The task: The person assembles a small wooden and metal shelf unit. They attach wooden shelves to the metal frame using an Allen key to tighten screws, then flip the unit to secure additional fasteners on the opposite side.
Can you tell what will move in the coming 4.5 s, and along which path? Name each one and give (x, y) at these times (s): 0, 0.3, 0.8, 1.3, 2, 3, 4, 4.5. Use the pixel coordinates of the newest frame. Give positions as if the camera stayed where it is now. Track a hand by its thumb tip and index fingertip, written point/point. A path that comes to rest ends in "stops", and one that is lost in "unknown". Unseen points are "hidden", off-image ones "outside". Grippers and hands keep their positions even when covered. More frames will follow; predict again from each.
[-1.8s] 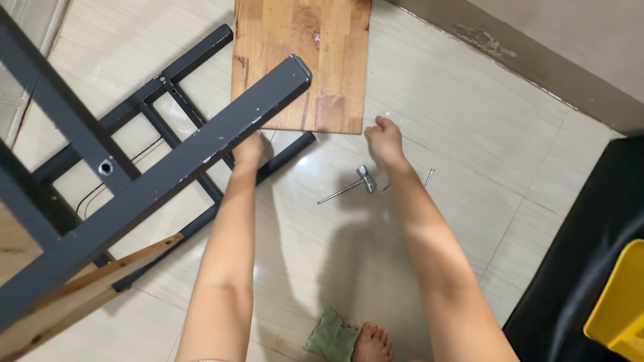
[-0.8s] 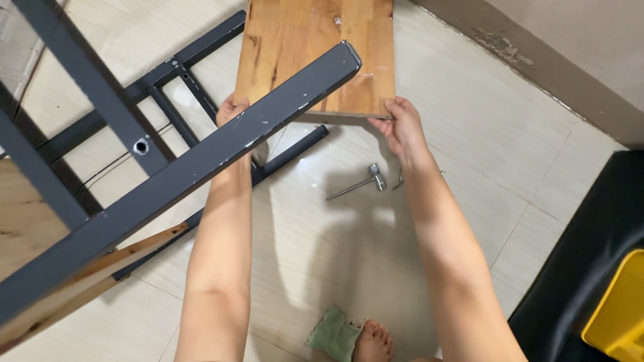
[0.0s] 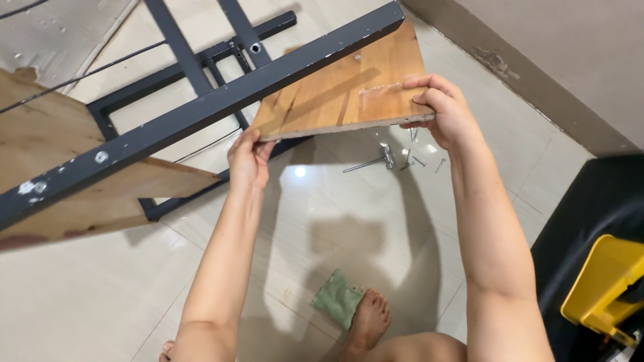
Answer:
wooden shelf board: (340, 85) (324, 95) (273, 94) (300, 105) (348, 111) (300, 77) (295, 81) (272, 53)
left hand: (254, 129)/(260, 122) (209, 94)/(221, 90) (172, 42)/(176, 18) (183, 48)/(190, 29) (301, 160)/(313, 144) (335, 116)/(309, 83) (195, 99)/(217, 75) (191, 96)/(212, 68)
right hand: (419, 95)/(407, 85) (403, 112)/(398, 112) (372, 141)/(366, 141) (413, 111)/(364, 122) (408, 73)/(417, 64) (305, 100)/(317, 42) (304, 107)/(302, 97) (295, 93)/(293, 90)

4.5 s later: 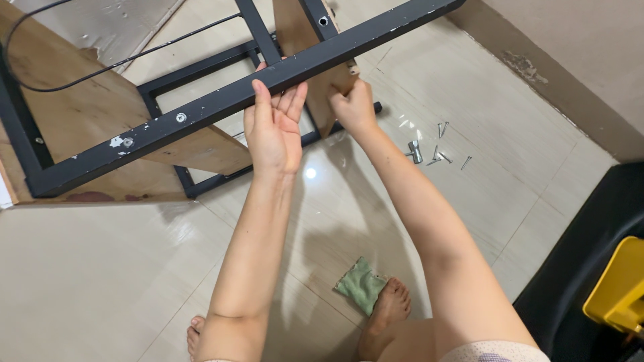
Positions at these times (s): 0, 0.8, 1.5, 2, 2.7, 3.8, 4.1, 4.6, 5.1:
wooden shelf board: (317, 50) (301, 45) (300, 45) (302, 51) (302, 51) (308, 65) (312, 62) (314, 55) (314, 55)
dark metal shelf frame with wooden panels: (211, 103) (213, 102) (216, 105) (215, 106) (235, 115) stops
long silver screw: (439, 130) (439, 130) (439, 130) (439, 130) (439, 130) (439, 130) (439, 130) (439, 130) (424, 137)
left hand: (253, 84)/(270, 61) (261, 85)/(272, 61) (264, 88)/(273, 64) (265, 90)/(271, 72) (305, 138)/(294, 119) (326, 130)/(304, 118) (329, 127)/(306, 115) (327, 137)/(300, 122) (402, 169)/(404, 153)
right hand: (334, 88)/(332, 86) (318, 75)/(320, 79) (312, 76)/(315, 83) (365, 123)/(358, 118) (388, 163)/(386, 162) (308, 114)/(311, 119) (311, 113)/(313, 117) (406, 118)/(403, 105) (427, 143)/(428, 135)

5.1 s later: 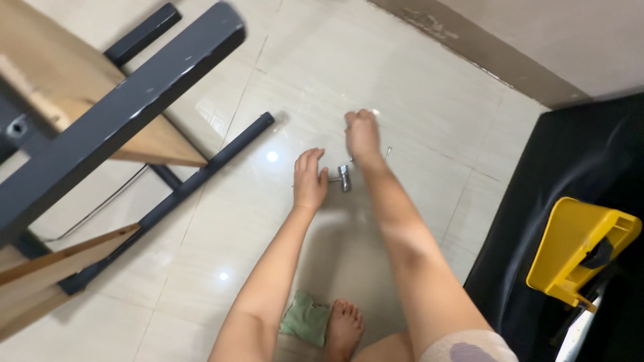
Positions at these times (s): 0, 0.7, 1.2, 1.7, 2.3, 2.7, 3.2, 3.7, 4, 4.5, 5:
wooden shelf board: (86, 85) (86, 85) (86, 85) (86, 85) (86, 85) (86, 85) (86, 85) (234, 60) (197, 59) (170, 75) (140, 125)
dark metal shelf frame with wooden panels: (60, 171) (60, 171) (6, 198) (3, 209) (43, 185) (56, 152) (50, 116) (40, 119) outside outside outside
long silver screw: (330, 133) (310, 152) hidden hidden hidden hidden hidden hidden hidden hidden hidden
left hand: (323, 171)/(320, 152) (295, 138)/(308, 135) (148, 216)/(150, 224) (89, 248)/(99, 236) (113, 220)/(125, 213) (112, 188)/(127, 180) (105, 169)/(104, 178) (288, 129)/(282, 129) (251, 127)/(217, 84) (221, 154)/(219, 157) (183, 198)/(177, 200)
right hand: (350, 130)/(349, 121) (318, 139)/(311, 135) (248, 117)/(246, 109) (243, 160)/(258, 138) (273, 165)/(288, 140) (283, 162)/(301, 143) (285, 165)/(294, 156) (278, 164)/(280, 140) (289, 163)/(300, 150) (278, 183)/(286, 174) (244, 211)/(242, 191)

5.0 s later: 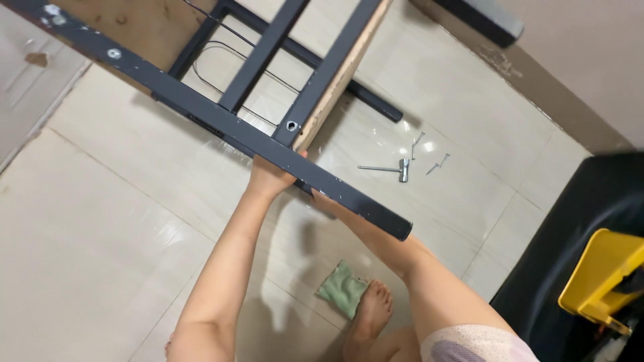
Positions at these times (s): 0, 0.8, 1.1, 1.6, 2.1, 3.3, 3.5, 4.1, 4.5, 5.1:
wooden shelf board: (337, 80) (351, 75) (362, 74) (362, 83) (333, 113) (330, 118) (342, 113) (332, 116) (354, 90) (342, 110)
dark metal shelf frame with wooden panels: (206, 70) (212, 74) (225, 66) (233, 66) (203, 71) (172, 85) stops
long silver screw: hidden hidden hidden hidden hidden hidden hidden hidden (245, 139) (229, 158)
left hand: (305, 154)/(295, 156) (302, 153)/(302, 119) (314, 153)/(316, 123) (307, 157)/(309, 126) (256, 160)/(258, 146) (267, 178)/(245, 128) (263, 174)/(253, 136) (263, 173)/(252, 150) (262, 171)/(253, 142) (261, 167)/(247, 155)
right hand: (308, 195)/(309, 179) (389, 112)/(384, 114) (422, 37)/(440, 15) (459, 29)/(515, 29) (421, 68)/(473, 86) (399, 78)/(415, 51) (400, 73)/(404, 42) (397, 106)/(400, 97) (244, 143)/(226, 137) (232, 164)/(215, 177)

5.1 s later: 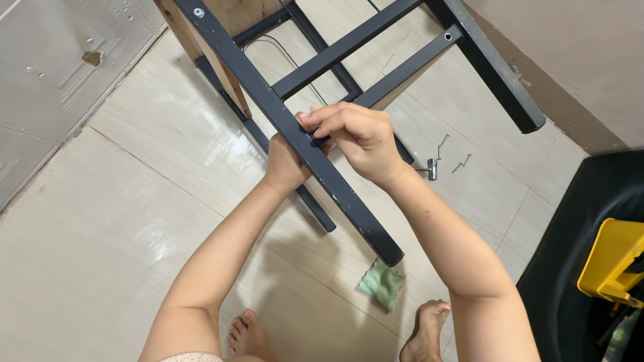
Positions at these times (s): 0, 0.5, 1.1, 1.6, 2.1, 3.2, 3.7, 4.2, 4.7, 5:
wooden shelf board: (390, 98) (392, 93) (394, 91) (398, 87) (400, 90) (403, 88) (401, 88) (399, 92) (347, 124) (347, 124)
long silver screw: (342, 116) (328, 130) (327, 128) (326, 127) hidden (332, 129) (328, 126) (324, 124) stops
left hand: (333, 141)/(322, 130) (333, 142)/(328, 128) (334, 141)/(328, 122) (333, 140)/(324, 126) (336, 141)/(328, 122) (336, 142)/(330, 125) (338, 142)/(329, 134) (336, 141)/(334, 122) (327, 205)/(319, 193) (382, 193)/(386, 179)
right hand: (331, 127)/(322, 135) (341, 134)/(321, 117) (324, 136)/(334, 131) (313, 144)/(329, 125) (316, 134)/(338, 128) (328, 141)/(333, 122) (316, 131)/(339, 124) (322, 137)/(342, 127) (398, 165)/(398, 132) (416, 157)/(416, 132)

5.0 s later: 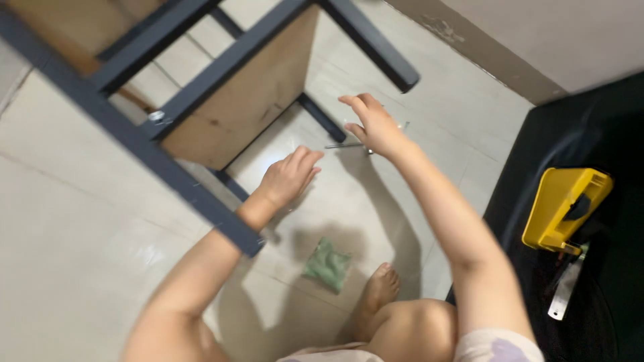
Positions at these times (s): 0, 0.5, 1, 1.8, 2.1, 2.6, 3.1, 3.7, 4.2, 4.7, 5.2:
T-shaped metal socket wrench: (357, 146) (353, 142) (367, 125) (170, 85) (124, 57) (119, 53) (113, 52) (129, 55) (145, 65) (121, 31) (112, 46)
left hand: (315, 170)/(316, 155) (335, 151)/(335, 143) (345, 139)/(349, 135) (172, 143)/(167, 128) (154, 131)/(148, 116) (156, 124)/(149, 108) (155, 118)/(150, 108) (160, 112)/(144, 111) stops
right hand: (349, 127)/(342, 101) (354, 149)/(359, 126) (373, 125)/(368, 104) (133, 93)/outside (67, 74)/outside (65, 70)/outside (52, 63)/outside (67, 35)/outside (94, 33)/(51, 77) (74, 49)/(50, 85) (40, 52)/outside

